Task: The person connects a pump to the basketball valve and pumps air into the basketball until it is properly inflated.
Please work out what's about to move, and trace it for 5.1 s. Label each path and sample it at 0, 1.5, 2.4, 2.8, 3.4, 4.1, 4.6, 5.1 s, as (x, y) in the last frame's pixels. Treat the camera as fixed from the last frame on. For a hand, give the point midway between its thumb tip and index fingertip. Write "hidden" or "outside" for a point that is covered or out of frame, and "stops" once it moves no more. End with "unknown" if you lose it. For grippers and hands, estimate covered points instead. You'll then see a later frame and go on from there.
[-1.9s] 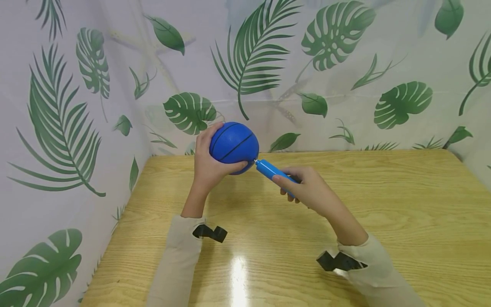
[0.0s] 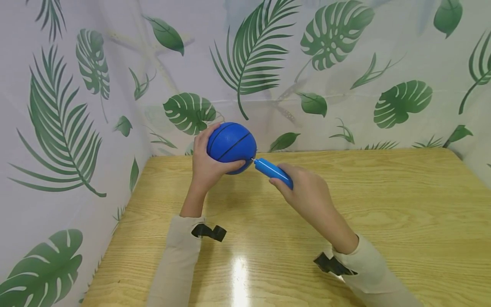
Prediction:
small blue basketball: (232, 148) (232, 149) (230, 147) (211, 142) (217, 146) (224, 152) (227, 155) (233, 162)
blue hand air pump: (277, 175) (279, 179) (281, 178) (291, 175) (289, 175) (293, 167) (306, 152) (321, 149)
left hand: (240, 143) (240, 143) (237, 141) (219, 136) (226, 139) (232, 144) (235, 147) (241, 153)
right hand: (279, 174) (282, 182) (283, 180) (291, 174) (289, 172) (293, 163) (306, 149) (322, 145)

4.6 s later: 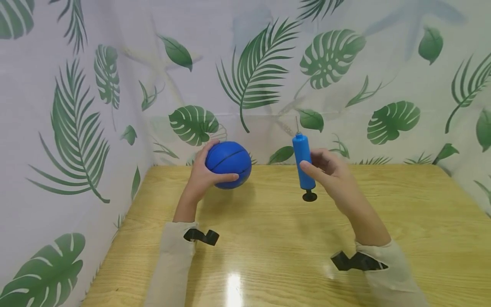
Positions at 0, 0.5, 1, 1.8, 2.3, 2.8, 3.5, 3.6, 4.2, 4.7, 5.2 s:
small blue basketball: (229, 165) (234, 171) (238, 175) (244, 182) (245, 184) stops
blue hand air pump: (305, 163) (319, 160) (320, 170) (315, 186) (311, 191) (311, 194) (312, 198) stops
left hand: (237, 157) (242, 162) (247, 166) (254, 173) stops
right hand: (305, 160) (320, 156) (321, 164) (315, 179) (312, 184) (312, 188) stops

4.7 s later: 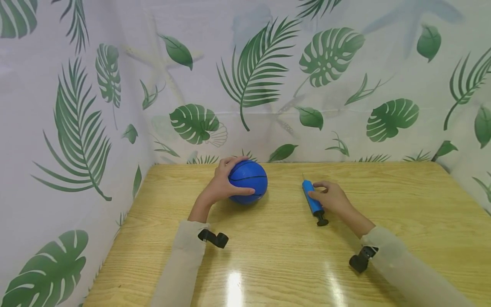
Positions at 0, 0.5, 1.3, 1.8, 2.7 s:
small blue basketball: (248, 182) (248, 183) (252, 186) (254, 187) (258, 186)

